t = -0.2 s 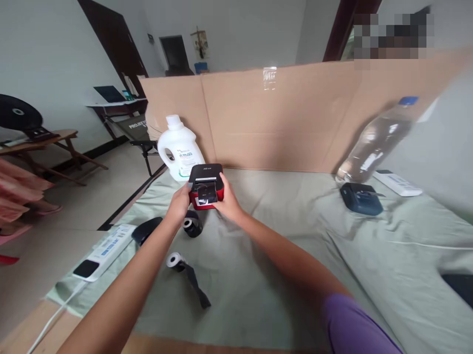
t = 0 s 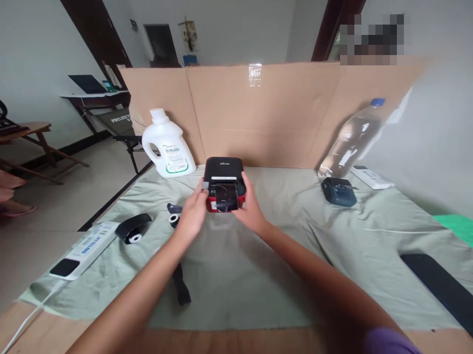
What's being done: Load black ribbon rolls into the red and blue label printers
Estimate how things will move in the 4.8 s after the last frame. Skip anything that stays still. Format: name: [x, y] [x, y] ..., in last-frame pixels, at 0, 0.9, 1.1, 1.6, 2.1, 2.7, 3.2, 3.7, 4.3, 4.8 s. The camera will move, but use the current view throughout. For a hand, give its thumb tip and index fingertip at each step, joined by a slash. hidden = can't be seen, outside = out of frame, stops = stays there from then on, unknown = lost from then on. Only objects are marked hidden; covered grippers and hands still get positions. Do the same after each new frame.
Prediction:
red and black label printer: [225, 184] [263, 220] [264, 220] [264, 221] [264, 222] [264, 223] [263, 224] [260, 223] [259, 226] [253, 233]
right hand: [227, 205]/[243, 174] [267, 242]/[289, 209] [268, 242]/[289, 208] [269, 243]/[282, 210] [269, 244]/[281, 212] [270, 244]/[277, 216] [274, 241]/[280, 211] [279, 204]/[270, 200] [255, 216]/[257, 213] [252, 220]/[247, 205]

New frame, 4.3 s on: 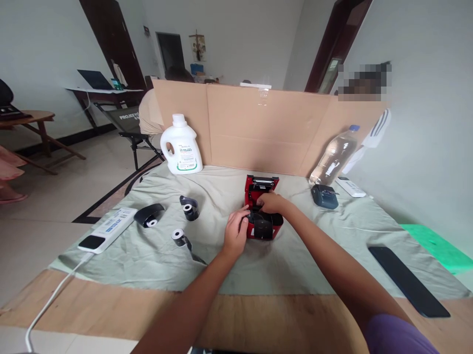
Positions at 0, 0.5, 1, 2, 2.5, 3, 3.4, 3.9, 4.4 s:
black ribbon roll with white core: [180, 237] [180, 237] [180, 237] [180, 237] [180, 233] [234, 208] [244, 218] [233, 211] [222, 216]
black ribbon roll with long tail: [259, 208] [255, 210] [198, 201] [186, 219] stops
left hand: [244, 218]/[251, 214] [241, 216]/[249, 215] [241, 215]/[249, 213] [241, 214]/[250, 211] [240, 215]/[250, 211] [240, 213]/[243, 207] [233, 204]/[245, 204] [236, 210]/[233, 197] [226, 217]/[222, 208]
right hand: [256, 211]/[258, 208] [258, 207]/[254, 198] [198, 206]/[201, 200] [192, 211]/[185, 213] [181, 235]/[176, 228] [243, 207]/[244, 200] [253, 216]/[251, 209] [254, 211]/[251, 202] [263, 200]/[262, 192]

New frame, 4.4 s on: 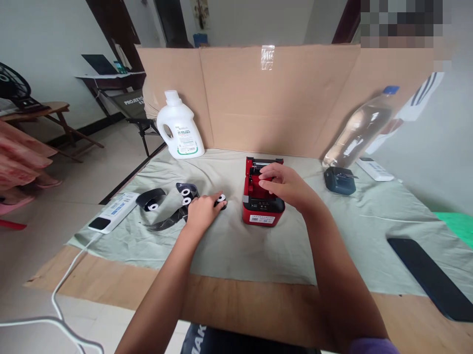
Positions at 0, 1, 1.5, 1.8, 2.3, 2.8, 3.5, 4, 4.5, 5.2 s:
black ribbon roll with white core: [220, 202] [243, 190] [263, 191] [260, 191] [263, 195] hidden hidden hidden hidden hidden
left hand: [224, 202]/[221, 193] [240, 187]/[237, 184] [254, 215]/[256, 202] [259, 216]/[264, 208] [256, 214]/[263, 212] [253, 213]/[258, 206] [240, 201]/[248, 193] [240, 202]/[250, 197] [243, 201]/[250, 189] [249, 201]/[249, 193]
right hand: [260, 185]/[260, 176] [256, 192]/[248, 187] [271, 189]/[265, 186] [268, 192]/[262, 189] [277, 164]/[280, 155] [282, 190]/[281, 177] [280, 194]/[277, 179] [279, 195]/[277, 180] [281, 194]/[277, 181] [287, 201]/[280, 195]

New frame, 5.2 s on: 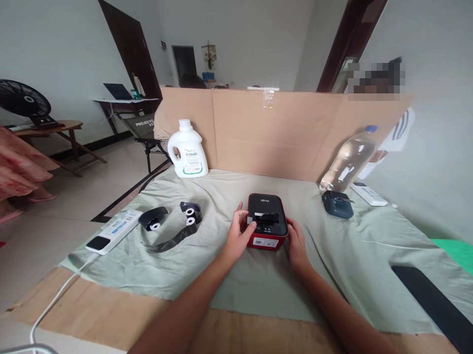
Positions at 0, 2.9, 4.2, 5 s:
blue label printer: [337, 205] [277, 204] [263, 222] [263, 223]
red and black label printer: [267, 220] [189, 182] stops
left hand: [254, 222]/[253, 215] [294, 259]/[290, 237] [247, 225]/[255, 221] [247, 225]/[253, 224]
right hand: [289, 223]/[282, 216] [268, 213]/[286, 201] [252, 230]/[279, 214] [251, 230]/[277, 217]

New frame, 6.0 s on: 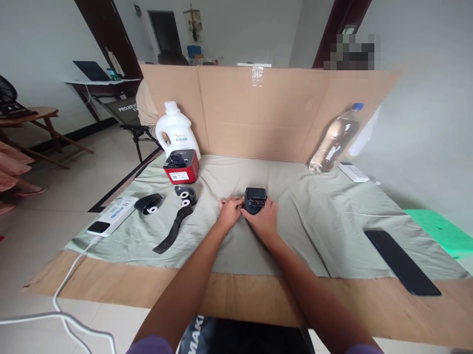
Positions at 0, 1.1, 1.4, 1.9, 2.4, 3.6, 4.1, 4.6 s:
black ribbon roll with long tail: [186, 206] [186, 206] [186, 206] [186, 206] [186, 206] [186, 206] [186, 206] [197, 202]
small black ribbon roll: hidden [256, 194] [256, 194] [258, 194] [178, 193] [135, 230] [136, 229] [137, 228]
left hand: [241, 204]/[248, 200] [246, 193]/[245, 181] [247, 188]/[251, 184] [255, 198]/[260, 195] [185, 195]/[176, 189] [148, 228]/[132, 223] [170, 211]/[167, 206] [205, 203]/[197, 199]

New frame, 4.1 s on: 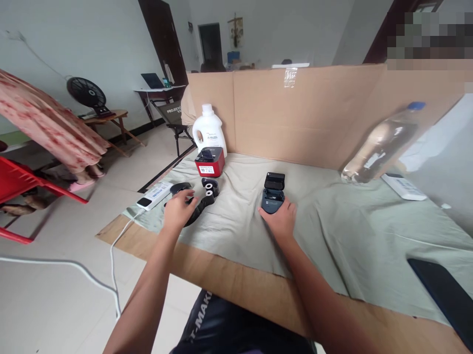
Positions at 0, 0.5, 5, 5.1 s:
black ribbon roll with long tail: [209, 196] [219, 195] [272, 195] [272, 195]
left hand: [195, 198]/[193, 194] [224, 196]/[219, 192] unknown
right hand: [261, 208]/[284, 199] [261, 207]/[284, 197] [277, 195]/[272, 189] [277, 194]/[272, 189]

